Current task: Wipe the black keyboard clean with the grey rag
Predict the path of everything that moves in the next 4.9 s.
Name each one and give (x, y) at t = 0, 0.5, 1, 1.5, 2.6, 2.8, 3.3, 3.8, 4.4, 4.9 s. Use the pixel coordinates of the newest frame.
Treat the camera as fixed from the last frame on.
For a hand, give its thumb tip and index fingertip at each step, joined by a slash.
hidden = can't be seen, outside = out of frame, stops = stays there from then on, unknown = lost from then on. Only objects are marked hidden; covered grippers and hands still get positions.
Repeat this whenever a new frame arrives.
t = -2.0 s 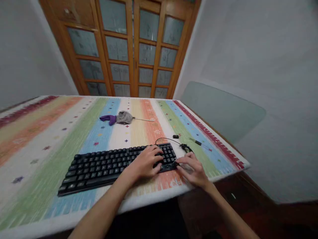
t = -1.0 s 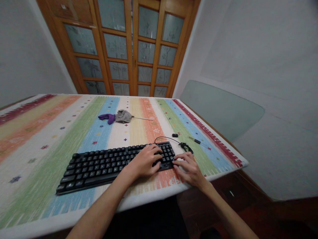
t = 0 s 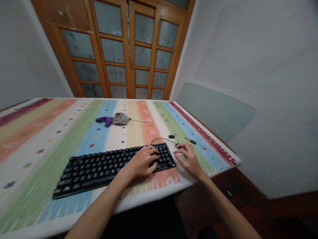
black keyboard: (118, 167) (118, 167) (118, 167) (118, 167) (118, 167) (118, 167) (118, 167) (122, 164) (123, 165) (132, 159)
black keycap: (171, 136) (171, 136) (165, 157) (164, 163) (164, 165) (164, 165) (164, 164) hidden hidden hidden
left hand: (157, 163)/(160, 162) (157, 164)/(158, 163) (158, 164)/(161, 160) (162, 168)/(162, 167) (162, 168)/(164, 169) (163, 168)/(165, 169) (162, 169)/(165, 168) (110, 173)/(100, 150) (80, 187)/(52, 167) (92, 179)/(70, 158)
right hand: (176, 154)/(174, 155) (173, 137)/(171, 137) (169, 158)/(166, 157) (168, 166)/(164, 167) (169, 167)/(165, 167) (169, 167)/(165, 168) (168, 168)/(165, 168) (164, 171)/(165, 152) (161, 168)/(165, 150) (165, 163)/(168, 147)

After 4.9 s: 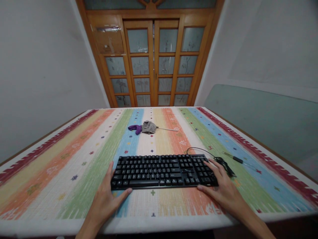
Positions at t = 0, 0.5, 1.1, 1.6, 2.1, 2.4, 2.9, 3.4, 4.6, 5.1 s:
grey rag: (149, 127) (149, 127) (147, 128) (146, 125) (138, 119) (115, 138) (118, 154) (121, 156) (129, 153) (129, 157)
left hand: (127, 184)/(111, 162) (122, 170)/(117, 157) (124, 147)/(125, 144) (121, 147)/(121, 140) (122, 146)/(121, 138) (117, 143)/(118, 138) (102, 141)/(111, 142) (108, 140)/(119, 146) (120, 156)/(124, 155) (123, 156)/(125, 156)
right hand: (200, 181)/(203, 163) (194, 169)/(194, 152) (150, 134)/(148, 125) (147, 129)/(146, 126) (140, 123)/(138, 114) (122, 145)/(116, 137) (126, 156)/(118, 158) (126, 158)/(123, 161) (135, 155)/(131, 159) (135, 157)/(131, 155)

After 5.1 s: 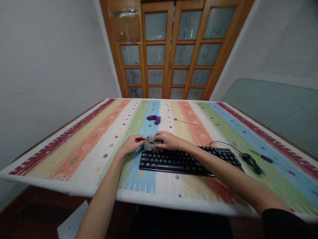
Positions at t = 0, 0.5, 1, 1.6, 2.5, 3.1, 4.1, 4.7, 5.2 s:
grey rag: (151, 143) (154, 141) (156, 141) (161, 136) (169, 137) (169, 139) (180, 140) (185, 138) (186, 141)
left hand: (145, 142)/(146, 142) (145, 142)/(146, 143) (147, 142)/(147, 144) (147, 142)/(146, 144) (155, 147)/(152, 140) (158, 159)/(157, 146) stops
right hand: (156, 144)/(153, 142) (156, 143)/(156, 143) (159, 143)/(158, 140) (163, 137)/(162, 134) (171, 139)/(169, 138) (172, 141)/(171, 140) (183, 143)/(182, 140) (188, 139)/(187, 138) (189, 144)/(188, 142)

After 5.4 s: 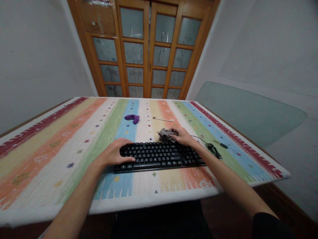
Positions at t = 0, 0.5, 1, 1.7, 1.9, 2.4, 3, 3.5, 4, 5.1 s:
grey rag: (167, 135) (170, 139) (176, 140) (182, 139) (181, 138) (147, 136) (120, 142) (130, 142) (143, 142) (171, 141)
left hand: (135, 160)/(134, 147) (135, 160)/(134, 147) (135, 160)/(135, 146) (134, 160)/(134, 147) (135, 160)/(134, 146) (119, 134)/(127, 139) (112, 132)/(125, 138) (115, 133)/(124, 138) (118, 135)/(126, 140) (121, 137)/(127, 142)
right hand: (170, 136)/(169, 134) (172, 141)/(171, 139) (181, 143)/(177, 139) (186, 142)/(183, 137) (185, 142)/(182, 139) (150, 139)/(150, 136) (125, 146)/(122, 141) (136, 144)/(133, 141) (149, 143)/(148, 141) (173, 145)/(175, 141)

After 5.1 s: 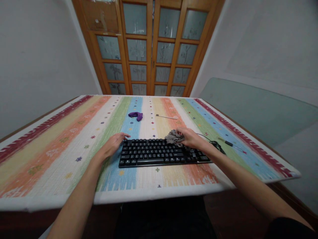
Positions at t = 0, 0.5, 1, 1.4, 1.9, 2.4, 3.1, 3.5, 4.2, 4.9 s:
grey rag: (174, 137) (184, 130) (185, 138) (191, 138) (197, 136) (202, 135) (126, 140) (125, 143) (141, 143) (162, 141)
left hand: (125, 133)/(130, 139) (125, 134)/(130, 138) (125, 134)/(130, 139) (125, 134)/(130, 139) (125, 134)/(130, 138) (126, 135)/(130, 139) (120, 130)/(128, 140) (122, 130)/(130, 138) (131, 139)/(131, 139) (132, 146)/(131, 140)
right hand: (176, 142)/(178, 138) (183, 135)/(187, 131) (188, 141)/(191, 138) (194, 142)/(196, 138) (197, 141)/(201, 137) (202, 138)/(206, 135) (128, 145)/(130, 139) (131, 145)/(123, 138) (148, 144)/(143, 140) (168, 144)/(165, 140)

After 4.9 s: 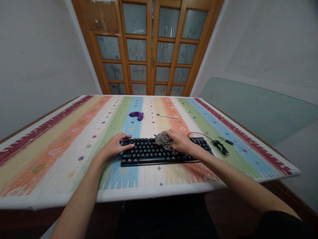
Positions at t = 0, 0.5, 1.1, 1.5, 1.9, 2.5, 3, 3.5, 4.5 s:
grey rag: (163, 140) (178, 140) (189, 140) (199, 137) (205, 138) (202, 126) (135, 141) (130, 146) (159, 144)
left hand: (134, 145)/(132, 140) (133, 145)/(132, 139) (133, 145)/(131, 140) (133, 145)/(131, 140) (133, 145)/(131, 140) (134, 144)/(132, 140) (126, 132)/(130, 138) (128, 134)/(129, 141) (134, 148)/(132, 140)
right hand: (169, 143)/(166, 139) (185, 144)/(179, 139) (190, 143)/(190, 139) (200, 142)/(203, 139) (204, 143)/(208, 139) (199, 130)/(208, 127) (135, 145)/(139, 138) (132, 147)/(128, 140) (163, 146)/(161, 142)

